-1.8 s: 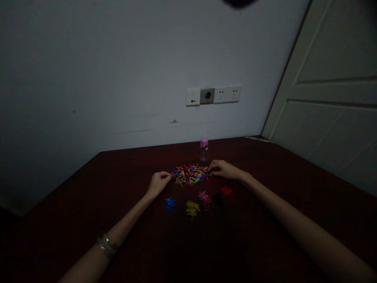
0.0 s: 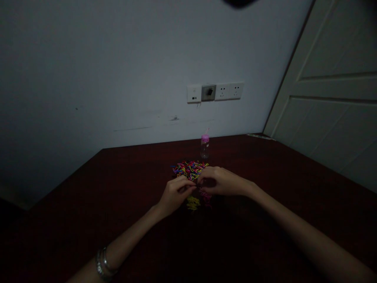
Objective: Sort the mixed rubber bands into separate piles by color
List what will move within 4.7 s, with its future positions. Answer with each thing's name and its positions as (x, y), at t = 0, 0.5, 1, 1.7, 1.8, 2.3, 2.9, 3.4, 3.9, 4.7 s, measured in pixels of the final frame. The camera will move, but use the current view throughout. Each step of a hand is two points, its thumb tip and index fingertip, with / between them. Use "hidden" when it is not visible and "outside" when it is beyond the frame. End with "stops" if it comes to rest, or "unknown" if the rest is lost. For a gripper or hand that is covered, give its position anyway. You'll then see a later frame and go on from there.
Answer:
black rubber band: (197, 185) (202, 190) (216, 194) hidden hidden hidden hidden hidden hidden hidden
black rubber band: hidden hidden hidden hidden hidden hidden hidden (175, 171) (201, 191) (219, 197)
left hand: (195, 187)/(197, 187) (201, 192)/(202, 192) (189, 180)/(189, 179) (171, 170)/(171, 171) (171, 173)/(172, 174) (171, 177)/(173, 176) (170, 176)/(171, 177) (172, 172)/(174, 175) (196, 190)/(198, 194) (174, 169)/(177, 169)
right hand: (205, 189)/(200, 186) (208, 195)/(205, 191) (221, 196)/(220, 196) (222, 184)/(223, 186) (222, 182)/(222, 184) (221, 183)/(220, 186) (220, 184)/(220, 187) (217, 183)/(213, 183) (206, 195)/(200, 192) (224, 198)/(221, 198)

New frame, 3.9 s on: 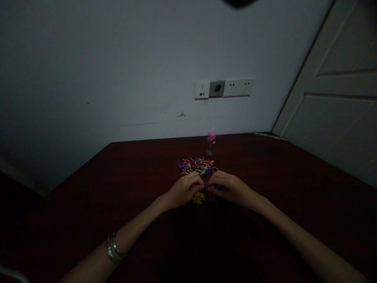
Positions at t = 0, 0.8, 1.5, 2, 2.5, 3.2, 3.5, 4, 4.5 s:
black rubber band: (206, 186) (224, 193) hidden hidden hidden hidden hidden hidden hidden
blue rubber band: hidden hidden (177, 163) (177, 162) (177, 163) (177, 188) (176, 190) hidden hidden
left hand: (201, 186)/(203, 190) (180, 164)/(182, 165) (169, 165)/(170, 165) (174, 163)/(175, 161) (175, 163)/(176, 163) (177, 186)/(177, 188) (175, 189)/(176, 189) (166, 167)/(167, 171) (164, 165)/(166, 170)
right hand: (211, 191)/(205, 188) (228, 195)/(226, 194) (226, 183)/(224, 185) (225, 182)/(223, 185) (225, 183)/(224, 187) (224, 183)/(224, 187) (224, 184)/(223, 187) (221, 170)/(216, 170) (218, 170)/(217, 169)

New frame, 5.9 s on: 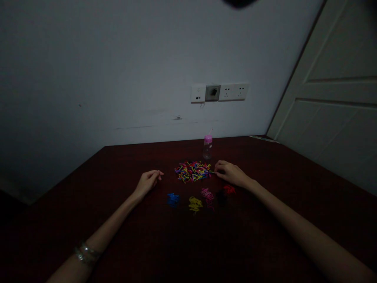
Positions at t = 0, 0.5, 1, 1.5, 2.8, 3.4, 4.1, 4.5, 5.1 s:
blue rubber band: hidden (212, 171) (213, 170) (213, 169) (208, 163) (178, 195) hidden hidden hidden
left hand: (161, 171)/(163, 175) (161, 171)/(163, 176) (161, 172)/(164, 177) (161, 172)/(164, 177) (161, 172)/(163, 177) (161, 173)/(164, 177) (161, 173)/(164, 178) (168, 172)/(169, 171) (172, 171)/(176, 168)
right hand: (217, 173)/(216, 174) (217, 174)/(217, 175) (217, 172)/(216, 174) (218, 171)/(216, 172) (213, 166)/(209, 166) (184, 197)/(184, 200) (199, 183)/(196, 183) (230, 167)/(227, 168) (228, 173)/(225, 174)

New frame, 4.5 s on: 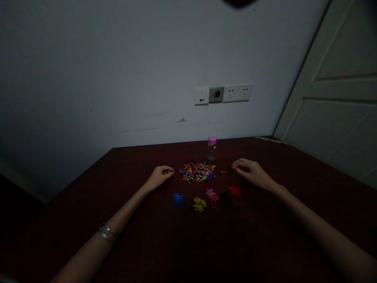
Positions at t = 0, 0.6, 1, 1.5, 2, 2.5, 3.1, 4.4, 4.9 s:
pink rubber band: hidden hidden hidden (181, 171) (181, 171) (179, 168) (204, 183) (210, 191) hidden
left hand: (173, 173)/(174, 172) (177, 172)/(181, 169) (178, 171)/(180, 171) (178, 172)/(180, 171) (177, 172)/(179, 172) (175, 169)/(177, 169) (200, 183)/(202, 183) (186, 170)/(188, 172) (176, 168)/(177, 170)
right hand: (235, 169)/(232, 169) (233, 174)/(230, 175) (233, 175)/(230, 176) (232, 175)/(230, 177) (232, 175)/(230, 178) (232, 176)/(230, 178) (216, 186)/(212, 181) (216, 195)/(212, 195) (231, 175)/(226, 174)

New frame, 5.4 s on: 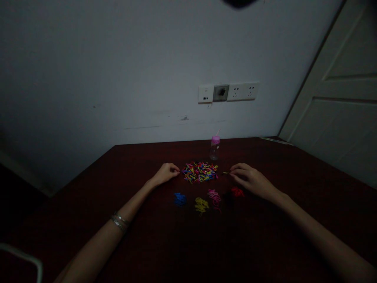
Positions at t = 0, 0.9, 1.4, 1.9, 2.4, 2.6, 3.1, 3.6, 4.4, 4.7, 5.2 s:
blue rubber band: (182, 172) (183, 171) (182, 164) (204, 177) (209, 185) (206, 184) (181, 197) hidden hidden hidden hidden
left hand: (178, 173)/(180, 172) (180, 171)/(182, 172) (178, 164)/(180, 165) (201, 177)/(202, 178) (207, 184)/(208, 186) (199, 174)/(200, 174) (179, 163)/(180, 164) (178, 169)/(180, 169) (181, 170)/(183, 170) (180, 170)/(183, 170) (180, 167)/(182, 167)
right hand: (234, 177)/(229, 177) (232, 179)/(227, 180) (231, 179)/(227, 180) (215, 187)/(210, 180) (215, 188)/(212, 187) (210, 186)/(208, 186) (186, 201)/(184, 201) (205, 187)/(202, 186) (229, 171)/(226, 173) stops

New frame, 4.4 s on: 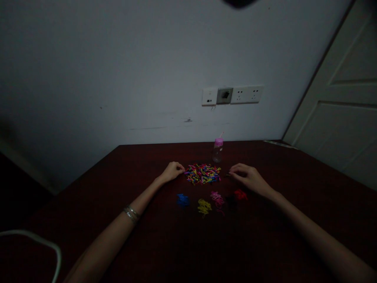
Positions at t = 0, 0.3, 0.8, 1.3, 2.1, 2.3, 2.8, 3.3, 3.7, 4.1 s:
red rubber band: hidden (187, 170) (186, 166) (208, 181) (222, 180) (238, 182) (238, 189) hidden hidden hidden
left hand: (183, 171)/(185, 171) (183, 171)/(185, 172) (183, 168)/(185, 168) (204, 181)/(205, 183) (204, 180)/(204, 180) (193, 170)/(193, 172) (186, 171)/(186, 172) stops
right hand: (232, 174)/(229, 175) (232, 174)/(229, 176) (230, 175)/(227, 176) (221, 183)/(216, 179) (227, 182)/(225, 184) (240, 184)/(239, 186) (243, 188)/(238, 187) (233, 175)/(231, 173) (231, 174)/(231, 175) (232, 168)/(230, 170)

